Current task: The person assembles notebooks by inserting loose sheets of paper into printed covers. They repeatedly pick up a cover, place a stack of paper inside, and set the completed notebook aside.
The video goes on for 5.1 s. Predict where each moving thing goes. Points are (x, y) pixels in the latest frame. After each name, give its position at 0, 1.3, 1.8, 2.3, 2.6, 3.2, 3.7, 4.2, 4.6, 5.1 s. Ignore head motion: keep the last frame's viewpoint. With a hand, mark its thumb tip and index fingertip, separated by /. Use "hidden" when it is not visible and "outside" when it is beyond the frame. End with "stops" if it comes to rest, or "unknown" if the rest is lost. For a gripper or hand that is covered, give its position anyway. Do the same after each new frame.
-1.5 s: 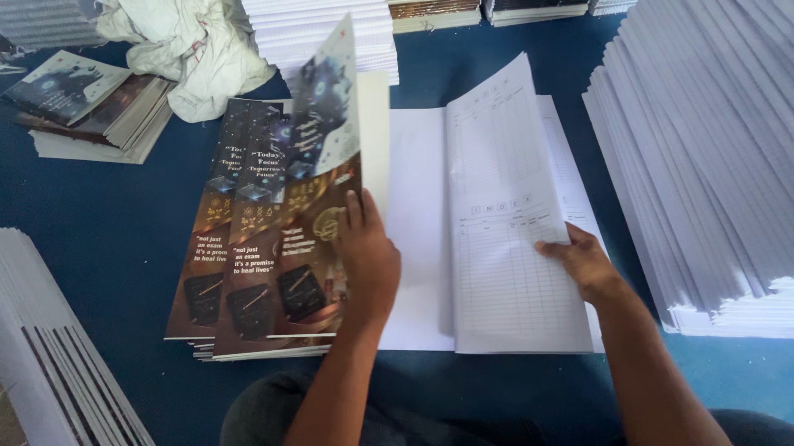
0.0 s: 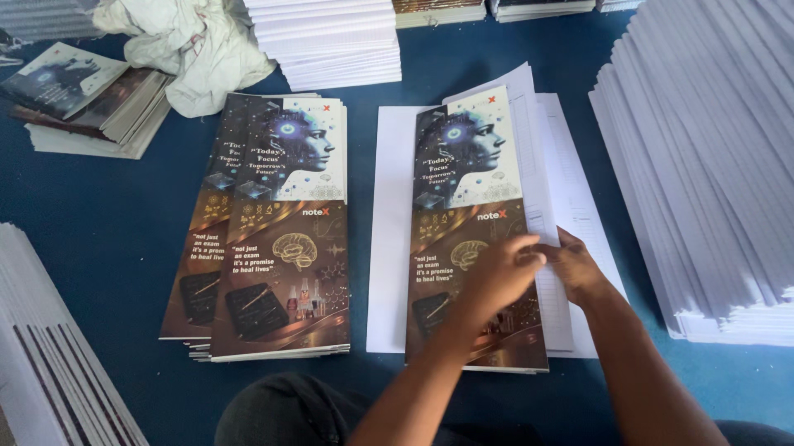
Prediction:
printed noteX notebook cover: (474, 225) (473, 220) (476, 218) (481, 215) (483, 213) (481, 210) (483, 214) (478, 222) (480, 221) (474, 225)
left hand: (531, 259)/(528, 242) (412, 247)/(408, 226) (413, 247)/(409, 226) (419, 245)/(415, 224) (421, 244)/(416, 222) (431, 247)/(422, 225) (431, 247)/(420, 225) (435, 253)/(422, 229) stops
right hand: (531, 249)/(527, 231) (522, 246)/(517, 240) (525, 244)/(517, 239) (524, 247)/(518, 235) (533, 249)/(523, 239) (513, 247)/(506, 230) (520, 267)/(514, 245) (517, 275)/(509, 248) (524, 251)/(519, 240) (502, 261)/(504, 261)

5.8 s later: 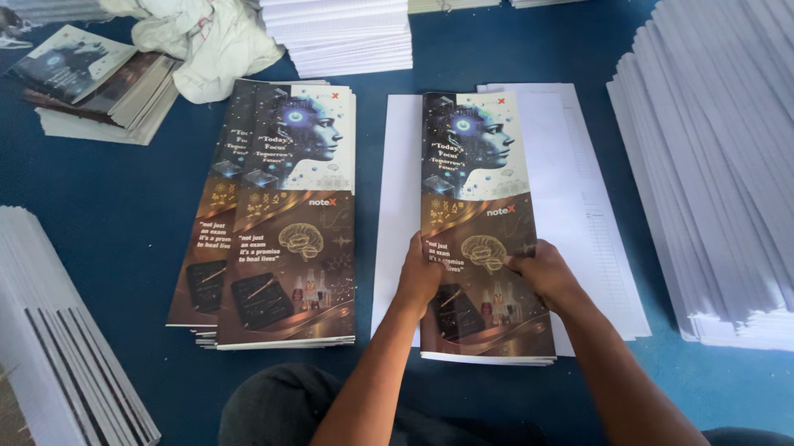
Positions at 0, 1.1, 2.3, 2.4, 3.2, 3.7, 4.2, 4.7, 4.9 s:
printed noteX notebook cover: (479, 221) (279, 205) outside outside outside outside outside outside outside
left hand: (443, 262)/(437, 227) (221, 282)/(206, 235) outside outside outside outside outside outside outside
right hand: (505, 258)/(509, 256) (315, 247)/(322, 237) outside outside outside outside outside/(23, 432) outside/(24, 438) (13, 379)/(43, 342)

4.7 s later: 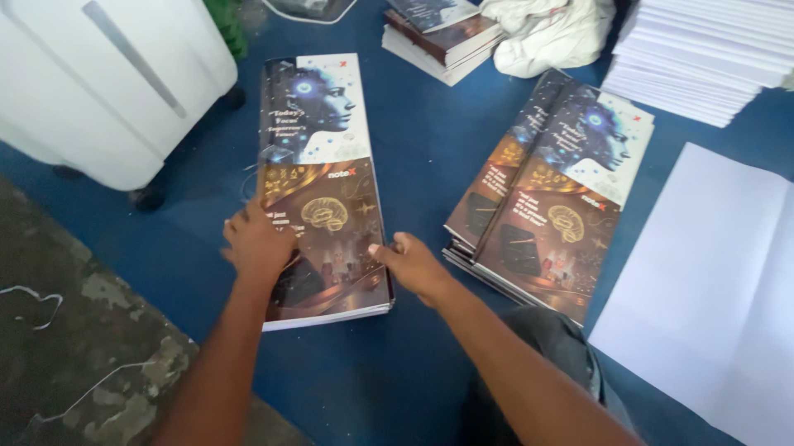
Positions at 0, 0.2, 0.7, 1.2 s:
left hand: (292, 230)/(253, 201) (314, 204)/(281, 165) (536, 182)/(532, 142) (694, 261)/(681, 237)
right hand: (372, 247)/(382, 251) (437, 213)/(441, 200) (675, 238)/(660, 219) (763, 358)/(754, 345)

